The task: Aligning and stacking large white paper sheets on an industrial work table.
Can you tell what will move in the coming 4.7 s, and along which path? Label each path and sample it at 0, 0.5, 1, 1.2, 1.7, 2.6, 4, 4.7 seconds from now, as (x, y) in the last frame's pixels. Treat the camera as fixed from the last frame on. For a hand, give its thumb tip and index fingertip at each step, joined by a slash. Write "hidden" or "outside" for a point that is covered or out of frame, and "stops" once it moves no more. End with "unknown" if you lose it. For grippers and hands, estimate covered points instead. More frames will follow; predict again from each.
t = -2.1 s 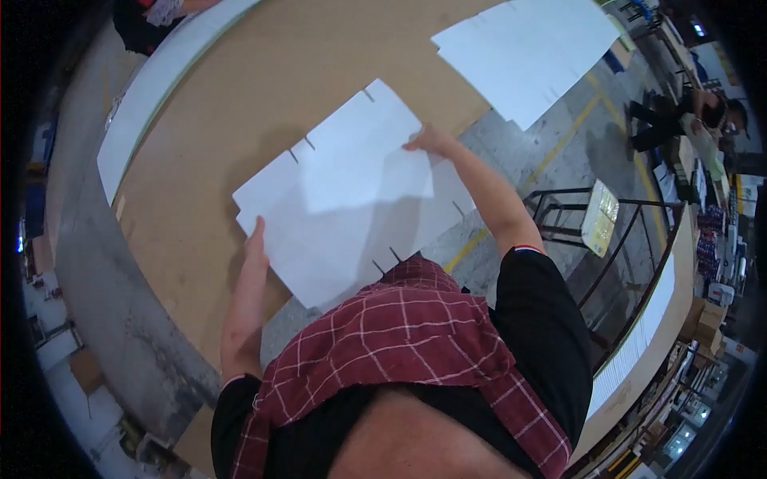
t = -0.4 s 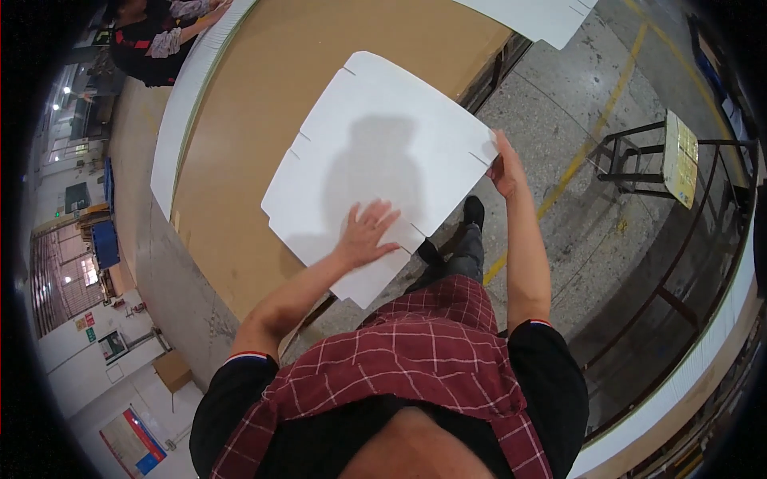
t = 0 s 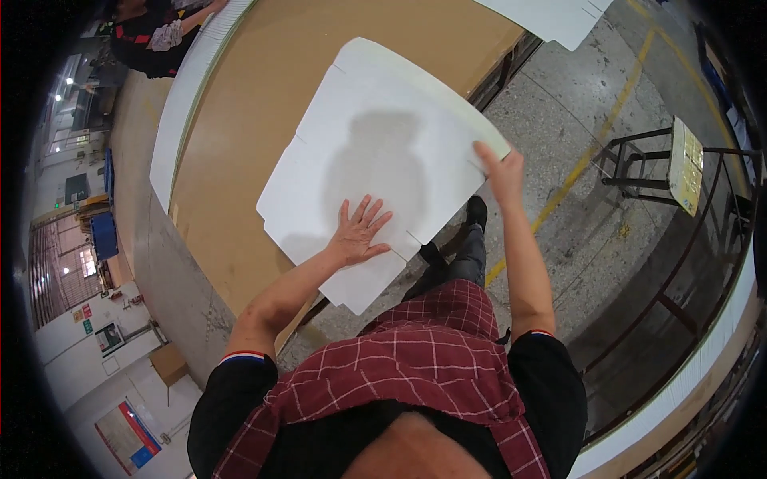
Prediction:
stack of white die-cut paper sheets: (374, 165) (370, 180) (363, 185) (362, 189) (358, 199) (351, 208) (356, 209) (364, 204)
right hand: (480, 146)/(481, 143) (468, 155)/(475, 145) (460, 171)/(466, 161) (450, 173)/(460, 162) (462, 173)/(453, 173) (447, 195)/(448, 190) (466, 205)/(444, 197) (480, 191)/(465, 186)

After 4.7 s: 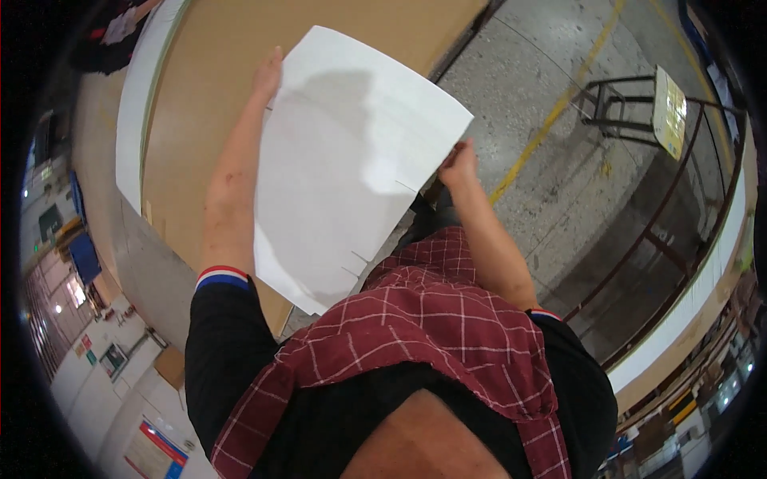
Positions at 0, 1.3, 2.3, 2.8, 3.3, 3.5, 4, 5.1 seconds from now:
stack of white die-cut paper sheets: (345, 162) (323, 169) (327, 170) (325, 164) (320, 169) (323, 169) (325, 176) (306, 209)
left hand: (280, 51)/(278, 59) (377, 234)/(371, 208) unknown
right hand: (465, 134)/(448, 131) (347, 118)/(340, 94) (411, 166)/(414, 156) (405, 63)/(412, 42) (419, 164)/(415, 161) (396, 184)/(401, 172) (404, 186)/(404, 177) (230, 155)/(229, 147)

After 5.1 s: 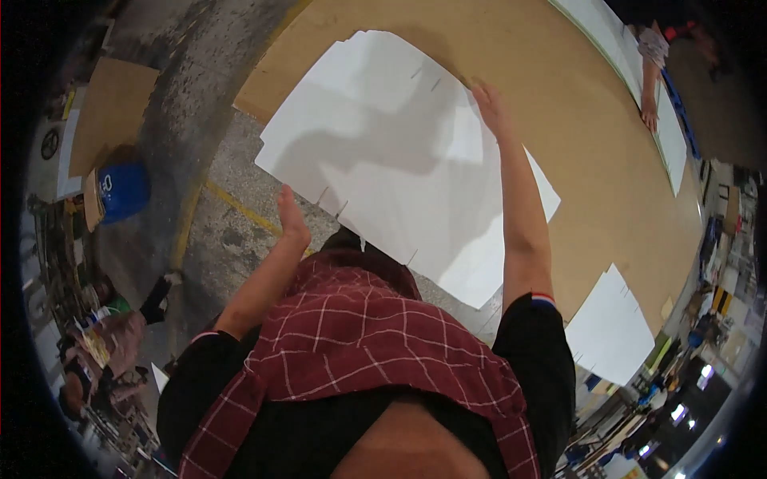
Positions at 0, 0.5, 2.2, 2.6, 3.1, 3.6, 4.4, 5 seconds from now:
stack of white die-cut paper sheets: (401, 162) (390, 165) (420, 156) (431, 173) (441, 189) (440, 193) (434, 183) (427, 186)
left hand: (284, 184)/(283, 186) (287, 167)/(304, 157) (346, 214)/(357, 207) (369, 237)/(384, 223) (393, 257)/(405, 240) (413, 271)/(420, 256) (422, 264)/(426, 257) (389, 250)/(388, 249)
right hand: (474, 87)/(477, 81) (427, 64)/(430, 62) (429, 55)/(433, 52) (495, 94)/(487, 96) (503, 116)/(493, 118) (509, 129)/(499, 133) (501, 108)/(493, 127) (483, 109)/(485, 114)

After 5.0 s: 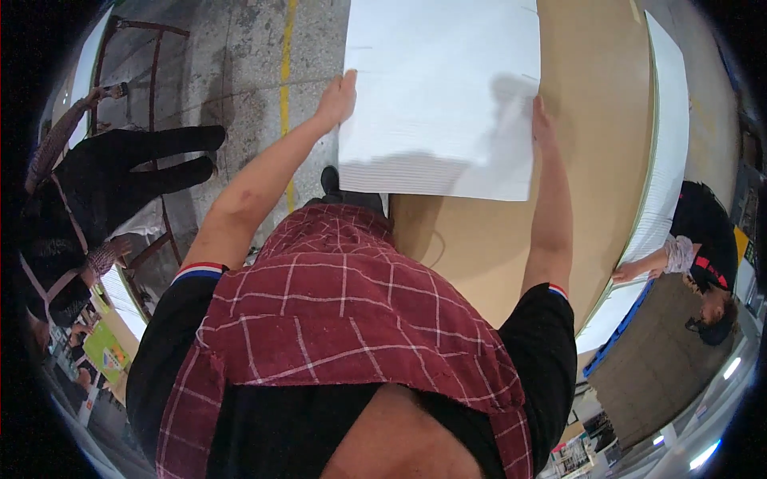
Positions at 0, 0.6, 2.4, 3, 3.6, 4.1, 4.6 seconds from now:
stack of white die-cut paper sheets: (441, 81) (446, 58) (460, 46) (446, 65) (445, 71) (441, 67) (464, 82)
left hand: (357, 74)/(352, 83) (361, 65)/(355, 68) (383, 32)/(370, 46) (358, 61)/(359, 80) (360, 82)/(359, 102) (348, 104)/(352, 126) (370, 108)/(374, 128)
right hand: (543, 103)/(535, 117) (542, 95)/(542, 103) (569, 91)/(554, 73) (541, 81)/(543, 88) (541, 97)/(540, 101) (530, 110)/(525, 124) (551, 131)/(540, 129)

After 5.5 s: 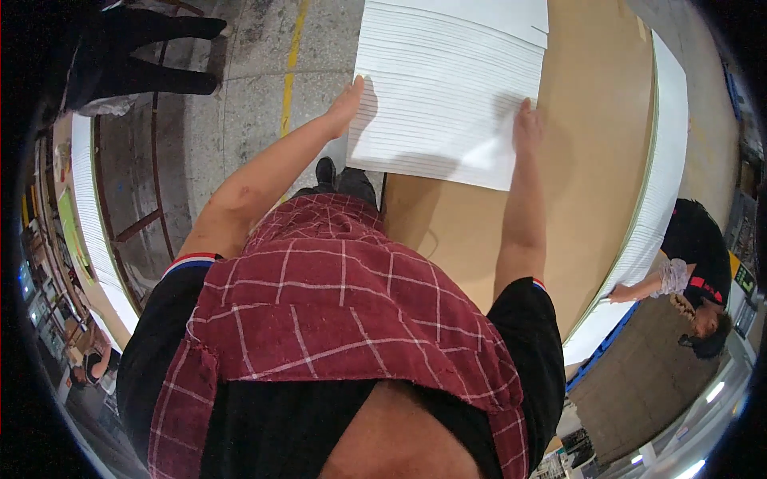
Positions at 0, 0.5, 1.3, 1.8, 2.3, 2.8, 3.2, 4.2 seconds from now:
stack of white die-cut paper sheets: (451, 74) (443, 80) (448, 91) (456, 86) (450, 81) (448, 96) (441, 101) (448, 112)
left hand: (360, 75)/(361, 84) (354, 96)/(355, 109) (367, 58)/(360, 75) (365, 50)/(374, 70) (367, 41)/(364, 54) (363, 40)/(355, 53) (344, 75)/(354, 88) (350, 119)/(367, 132)
right hand: (522, 102)/(532, 114) (535, 120)/(516, 124) (543, 90)/(537, 95) (547, 97)/(540, 100) (541, 83)/(535, 87) (541, 74)/(543, 76) (550, 106)/(545, 115) (535, 163)/(521, 165)

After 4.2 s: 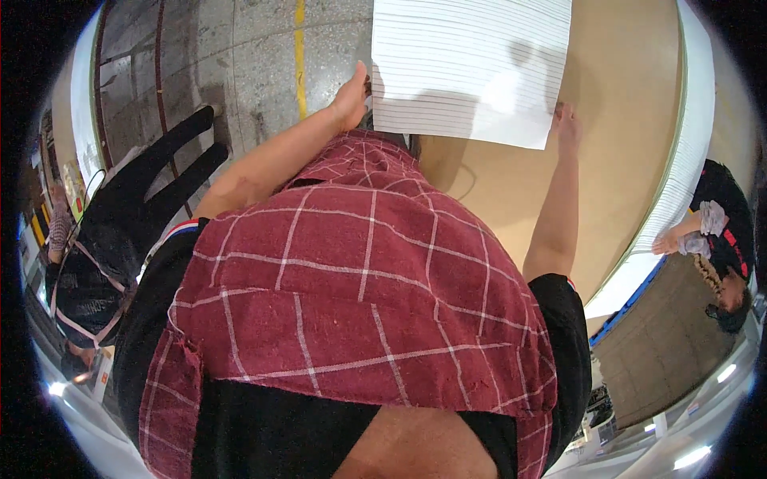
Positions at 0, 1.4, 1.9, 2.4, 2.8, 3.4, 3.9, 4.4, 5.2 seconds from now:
stack of white die-cut paper sheets: (470, 50) (458, 31) (476, 45) (463, 48) (460, 43) (462, 39) (470, 34) (467, 33) outside
left hand: (365, 64)/(385, 76) (355, 44)/(369, 61) (384, 27)/(386, 44) (375, 60)/(379, 78) (371, 74)/(372, 91) (359, 86)/(363, 88) (378, 79)/(373, 73) (377, 65)/(376, 78) (397, 60)/(377, 57)
right hand: (564, 104)/(550, 106) (558, 57)/(547, 74) (568, 67)/(571, 80) (554, 73)/(550, 78) (560, 67)/(551, 72) (561, 94)/(565, 99) (548, 99)/(555, 94) (552, 95)/(543, 103) (540, 81)/(536, 88)

